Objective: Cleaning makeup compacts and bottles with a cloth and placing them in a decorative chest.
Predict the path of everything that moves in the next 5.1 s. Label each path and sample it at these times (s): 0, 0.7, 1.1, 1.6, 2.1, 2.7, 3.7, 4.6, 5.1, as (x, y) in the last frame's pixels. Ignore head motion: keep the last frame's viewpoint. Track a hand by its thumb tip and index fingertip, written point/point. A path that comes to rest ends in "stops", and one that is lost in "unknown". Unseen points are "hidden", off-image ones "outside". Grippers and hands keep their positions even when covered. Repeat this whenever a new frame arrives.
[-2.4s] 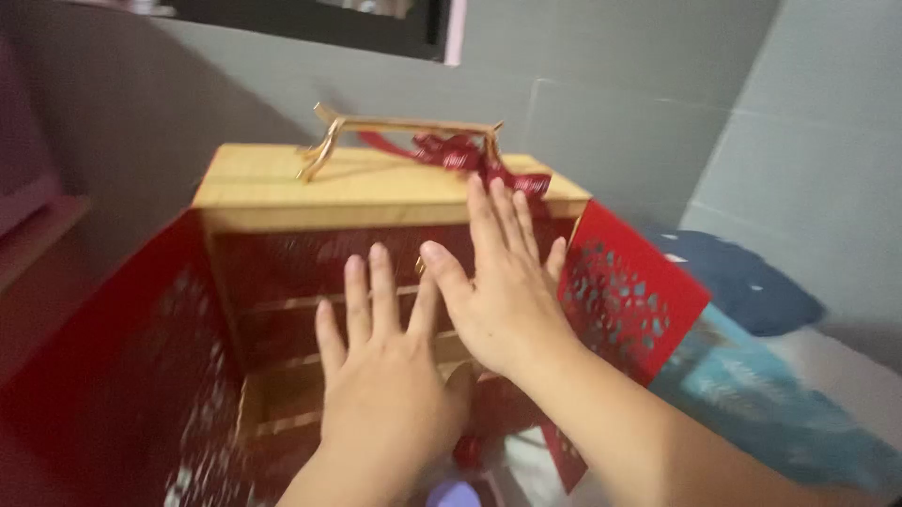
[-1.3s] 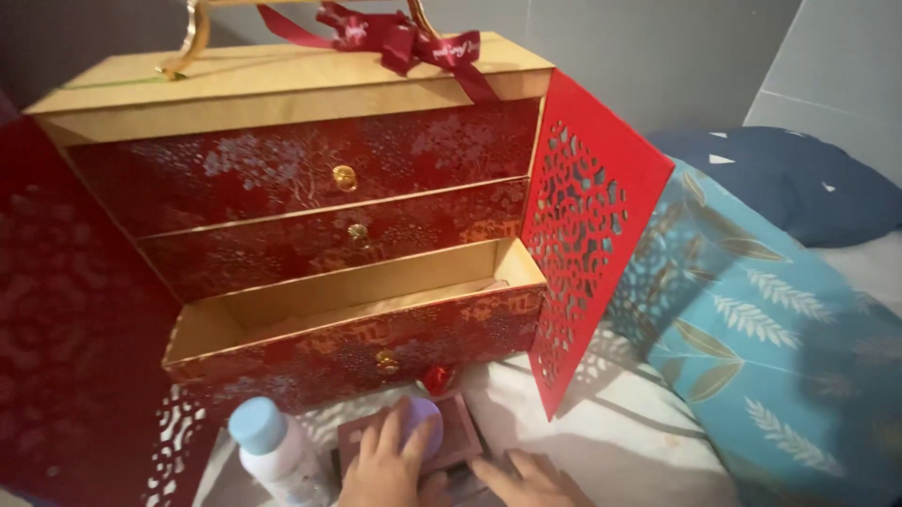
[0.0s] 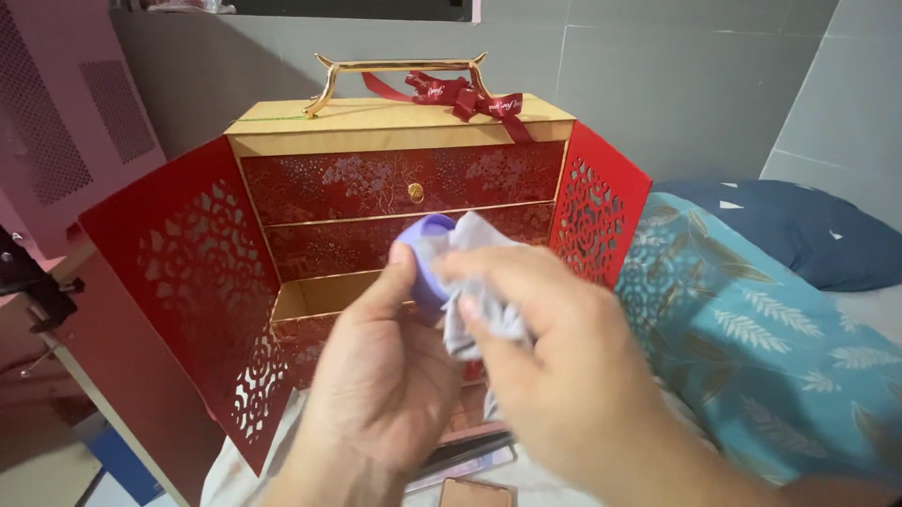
round purple compact: (427, 258) (406, 239) (407, 269) (413, 235) (447, 231) (401, 202) (396, 174) (427, 220) (417, 181)
light grey cloth: (479, 289) (465, 257) (493, 200) (454, 270) (479, 208) (427, 237) (461, 172) (459, 187) (507, 238)
left hand: (392, 245)/(431, 242) (388, 236)/(424, 213) (374, 251)/(427, 249) (407, 237)/(429, 215) (477, 250)/(423, 193) (380, 198)/(428, 196) (362, 161)/(412, 133) (396, 204)/(416, 168) (417, 177)/(395, 153)
right hand: (474, 313)/(447, 267) (454, 266)/(438, 219) (487, 187)/(470, 151) (450, 223)/(449, 224) (479, 191)/(441, 221) (414, 249)/(407, 218) (446, 179)/(457, 157) (440, 199)/(442, 180) (470, 222)/(471, 218)

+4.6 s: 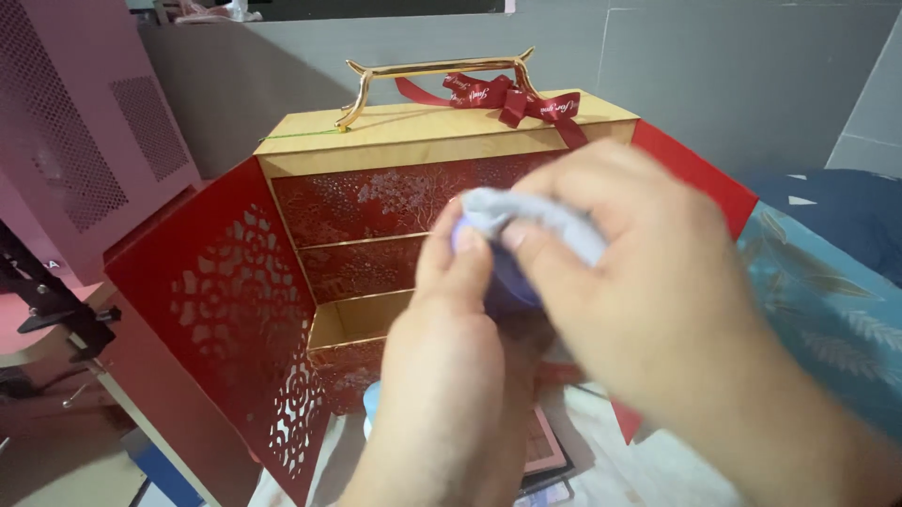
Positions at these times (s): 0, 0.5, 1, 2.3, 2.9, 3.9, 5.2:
round purple compact: (493, 262) (481, 215) (469, 199) (498, 230) (471, 260) (511, 215) (552, 313)
light grey cloth: (536, 221) (590, 279) (590, 288) (566, 237) (533, 218) (600, 232) (653, 302)
left hand: (452, 241)/(470, 190) (480, 208)/(445, 173) (467, 189)/(413, 131) (480, 248)/(427, 212) (440, 194)/(484, 169) (447, 229)/(485, 225) (538, 291)/(557, 278)
right hand: (513, 237)/(512, 212) (542, 259)/(540, 251) (559, 273)/(548, 256) (538, 184)/(509, 144) (501, 223)/(497, 135) (565, 200)/(540, 138) (587, 247)/(559, 225)

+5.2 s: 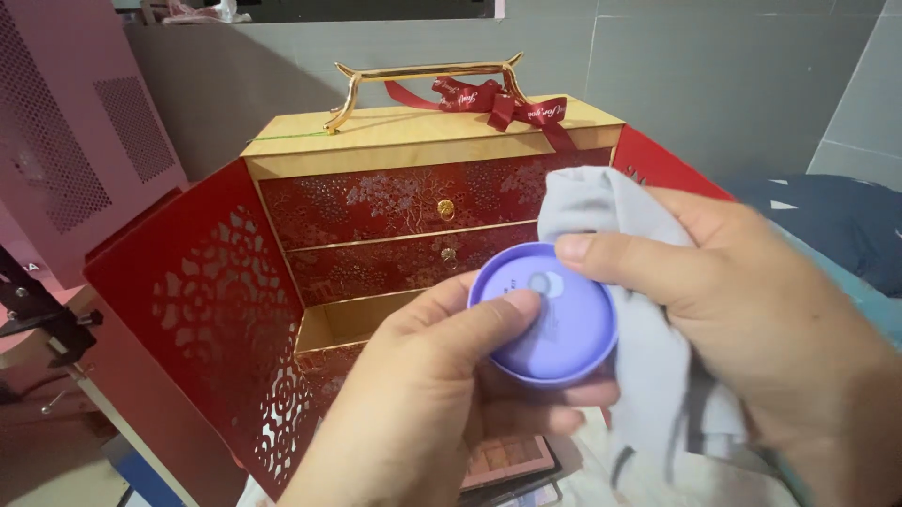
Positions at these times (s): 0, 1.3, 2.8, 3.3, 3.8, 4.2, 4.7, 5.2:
round purple compact: (543, 314) (454, 290) (457, 287) (459, 300) (471, 348) (484, 358) (525, 328) (533, 355)
light grey cloth: (641, 303) (539, 315) (528, 315) (500, 301) (522, 345) (526, 342) (558, 276) (559, 304)
left hand: (528, 293)/(547, 280) (420, 223)/(486, 237) (400, 258)/(464, 247) (425, 269)/(481, 258) (442, 294)/(501, 283) (445, 312)/(496, 302) (514, 293)/(534, 278) (494, 296)/(533, 298)
right hand: (576, 249)/(549, 227) (492, 349)/(467, 256) (593, 344)/(472, 283) (495, 331)/(466, 259) (512, 405)/(488, 305) (526, 371)/(498, 310) (539, 275)/(525, 241) (550, 316)/(539, 256)

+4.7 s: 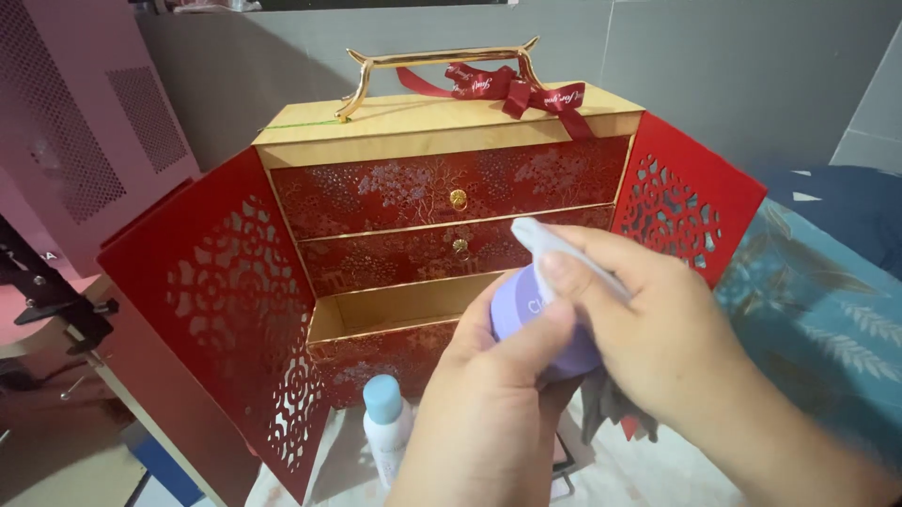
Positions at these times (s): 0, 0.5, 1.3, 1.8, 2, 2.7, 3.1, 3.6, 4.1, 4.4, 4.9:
round purple compact: (538, 321) (546, 348) (531, 313) (500, 289) (511, 327) (503, 200) (458, 97) (444, 99) (471, 104) stops
light grey cloth: (575, 268) (577, 297) (585, 286) (564, 297) (542, 279) (570, 213) (496, 130) (488, 146) (593, 330) (618, 336) (606, 335)
square pink compact: hidden hidden hidden hidden hidden hidden (560, 299) (560, 299) (560, 299) (570, 298) (586, 298)
left hand: (530, 285)/(551, 269) (508, 287)/(549, 290) (531, 262)/(564, 249) (453, 254)/(502, 246) (478, 270)/(524, 251) (495, 167)/(529, 182) (426, 129)/(447, 161) (362, 305)/(378, 306) (521, 314)/(507, 321) (607, 337)/(603, 321) (595, 328)/(595, 340)
right hand: (556, 267)/(541, 231) (567, 309)/(556, 247) (570, 298)/(566, 234) (556, 327)/(528, 269) (543, 307)/(517, 248) (520, 257)/(528, 148) (448, 102)/(483, 55) (447, 106)/(454, 83) (593, 292)/(603, 278) (613, 331)/(619, 311) (598, 335)/(605, 303)

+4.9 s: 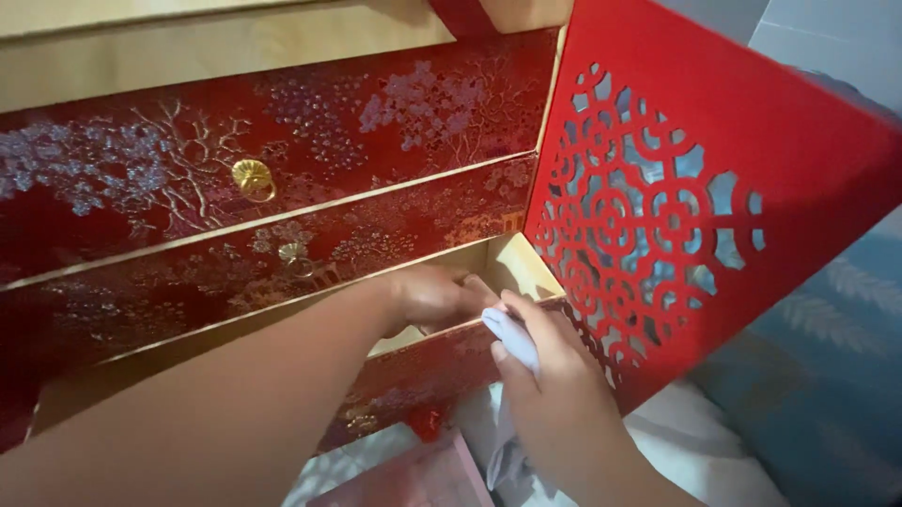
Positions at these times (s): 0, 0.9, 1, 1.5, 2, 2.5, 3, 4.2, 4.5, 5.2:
light grey cloth: (512, 345) (492, 175) (287, 274) hidden hidden hidden hidden hidden hidden hidden
left hand: (499, 311)/(502, 321) (68, 226)/(261, 193) outside/(193, 216) unknown
right hand: (501, 350)/(508, 290) (441, 129)/(539, 90) unknown

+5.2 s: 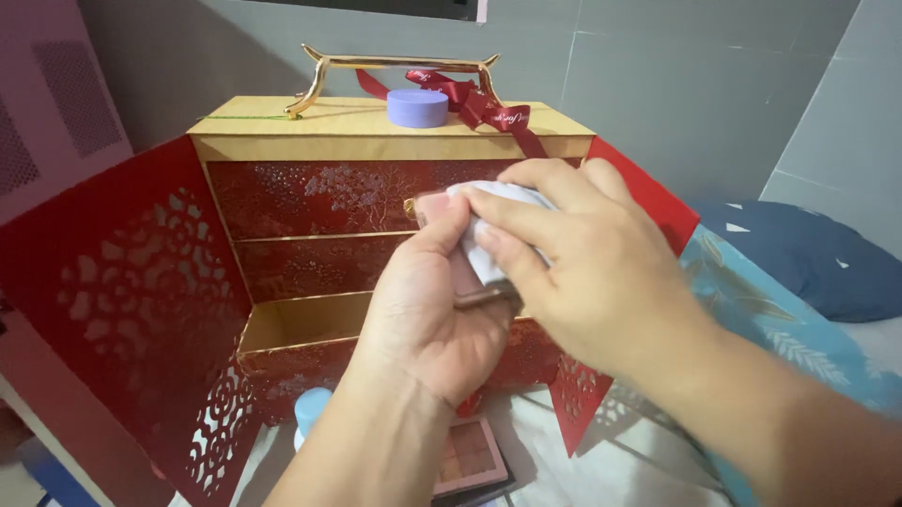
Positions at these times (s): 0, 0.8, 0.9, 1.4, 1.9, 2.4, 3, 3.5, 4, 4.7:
light grey cloth: (493, 225) (592, 131) (569, 104) (453, 268) (443, 247) (435, 232) (451, 245) (575, 196) (514, 206) (490, 211)
square pink compact: (462, 253) (458, 236) (463, 238) (462, 234) (457, 279) (447, 277) (453, 290) (491, 251) (463, 222) (460, 246)
left hand: (441, 198)/(486, 196) (432, 197)/(455, 196) (417, 188)/(456, 192) (284, 169)/(475, 183) (285, 159)/(481, 190) (286, 156)/(472, 178) (342, 175)/(473, 190) (415, 169)/(499, 182) (407, 156)/(489, 177) (423, 163)/(479, 174)
right hand: (491, 249)/(469, 206) (565, 168)/(569, 154) (579, 142)/(591, 88) (514, 304)/(403, 228) (508, 289)/(413, 218) (497, 276)/(406, 202) (496, 290)/(443, 202) (523, 222)/(522, 191) (513, 254)/(517, 167) (497, 256)/(492, 166)

